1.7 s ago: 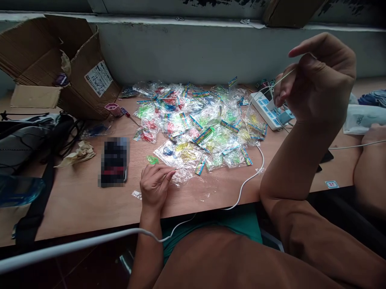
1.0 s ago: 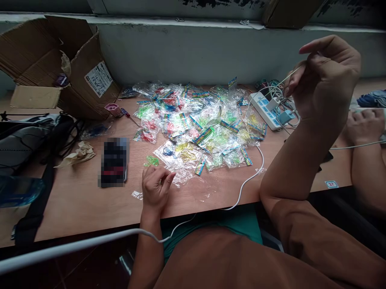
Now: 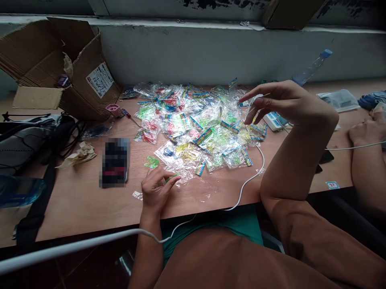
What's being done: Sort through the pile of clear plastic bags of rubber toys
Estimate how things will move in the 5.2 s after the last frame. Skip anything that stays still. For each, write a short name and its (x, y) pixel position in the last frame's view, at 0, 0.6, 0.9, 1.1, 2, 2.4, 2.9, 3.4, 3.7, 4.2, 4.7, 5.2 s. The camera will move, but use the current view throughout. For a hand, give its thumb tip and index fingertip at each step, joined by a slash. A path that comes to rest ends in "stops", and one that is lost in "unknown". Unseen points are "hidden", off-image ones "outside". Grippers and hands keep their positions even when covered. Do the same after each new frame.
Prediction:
green rubber toy on clear film: (167, 180) (162, 181) (160, 185) (157, 185) (166, 171) (165, 172) (161, 174) (167, 172) (186, 190) (208, 191) (205, 188) (206, 185)
left hand: (180, 176)/(175, 177) (172, 172)/(165, 180) (160, 187)/(154, 194) (160, 189)/(153, 193) (174, 175)/(167, 176) (169, 175)/(164, 178) (168, 177)/(163, 180) (169, 177)/(164, 179) (190, 191)/(180, 191) (208, 195)/(205, 190) (203, 189)/(204, 187) (200, 188)/(199, 185)
right hand: (252, 102)/(240, 103) (269, 82)/(261, 81) (259, 86)/(253, 88) (260, 86)/(254, 87) (213, 139)/(205, 142) (186, 160)/(180, 170) (167, 178)/(174, 174) (174, 175)/(184, 172) (190, 194)/(201, 191) (208, 190)/(216, 191) (206, 183)/(210, 183) (207, 181)/(215, 182)

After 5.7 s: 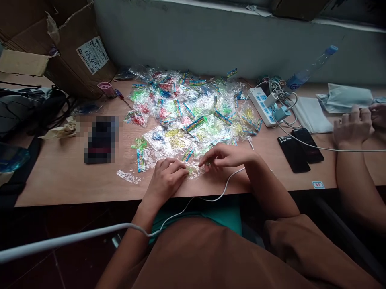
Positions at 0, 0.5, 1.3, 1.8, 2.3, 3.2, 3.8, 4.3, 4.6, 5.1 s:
left hand: (186, 173)/(189, 175) (188, 173)/(192, 170) (189, 170)/(190, 163) (189, 170)/(191, 166) (188, 169)/(190, 166) (188, 169)/(190, 168) (189, 169)/(190, 169) (189, 170)/(190, 169) (191, 172)/(192, 172) (190, 171)/(191, 172)
right hand: (217, 166)/(200, 170) (201, 172)/(197, 172) (195, 174)/(196, 176) (195, 174)/(195, 174) (193, 172)/(190, 172) (195, 171)/(194, 172) (193, 169)/(194, 170) stops

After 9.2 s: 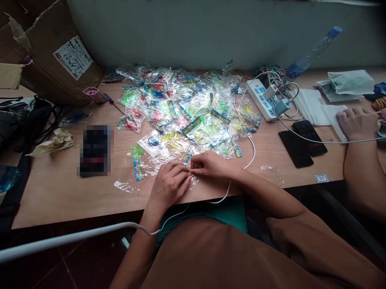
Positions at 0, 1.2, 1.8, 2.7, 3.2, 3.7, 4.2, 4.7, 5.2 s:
clear plastic bag with colourful header: hidden (196, 155) (197, 155) (199, 160) (200, 165) (197, 176) (199, 173) (190, 178) (199, 176)
left hand: (190, 176)/(191, 177) (161, 174)/(158, 167) (162, 163)/(158, 167) (195, 154)/(193, 151) (191, 156)/(194, 161) (194, 161)/(191, 164) (192, 156)/(192, 161) (180, 148)/(188, 154) (186, 148)/(185, 160)
right hand: (192, 172)/(193, 172) (192, 154)/(197, 159) (193, 152)/(196, 156) (191, 162)/(206, 158) (201, 149)/(195, 149) (196, 169)/(197, 163) (193, 164)/(191, 150) (192, 163)/(196, 162) (201, 155)/(205, 158)

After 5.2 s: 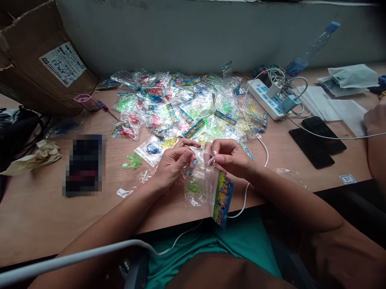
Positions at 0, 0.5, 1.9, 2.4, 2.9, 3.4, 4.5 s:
clear plastic bag with colourful header: (212, 186) (186, 164) (197, 166) (198, 165) (199, 160) stops
left hand: (194, 152)/(192, 167) (178, 143)/(191, 137) (199, 159)/(206, 140) (191, 155)/(201, 139) (184, 149)/(188, 134) (181, 148)/(186, 132) (184, 149)/(189, 133)
right hand: (214, 159)/(217, 163) (211, 146)/(213, 149) (196, 177)/(185, 151) (195, 177)/(186, 155) (207, 155)/(214, 165) (197, 195)/(202, 183) (202, 191)/(200, 186)

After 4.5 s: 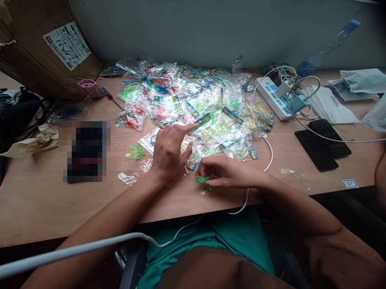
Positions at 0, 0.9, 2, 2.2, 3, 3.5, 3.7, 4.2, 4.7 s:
green rubber toy on clear film: (203, 179) (238, 161) (225, 159) (225, 159) (228, 153) (223, 162) (222, 161) (219, 158) (214, 161)
clear plastic bag with colourful header: (202, 153) (212, 153) (206, 152) (205, 152) (207, 152) (204, 158) stops
left hand: (189, 142)/(196, 126) (193, 158)/(205, 132) (199, 159)/(205, 135) (198, 160)/(204, 135) (199, 162)/(206, 137) (197, 167)/(210, 142) (196, 167)/(211, 142) (195, 170)/(213, 141) (197, 170)/(215, 139)
right hand: (205, 185)/(203, 180) (241, 168)/(227, 153) (229, 168)/(215, 153) (228, 163)/(215, 149) (232, 153)/(227, 142) (220, 157)/(208, 145) (218, 157)/(206, 140) (217, 156)/(217, 141) (210, 156)/(210, 142)

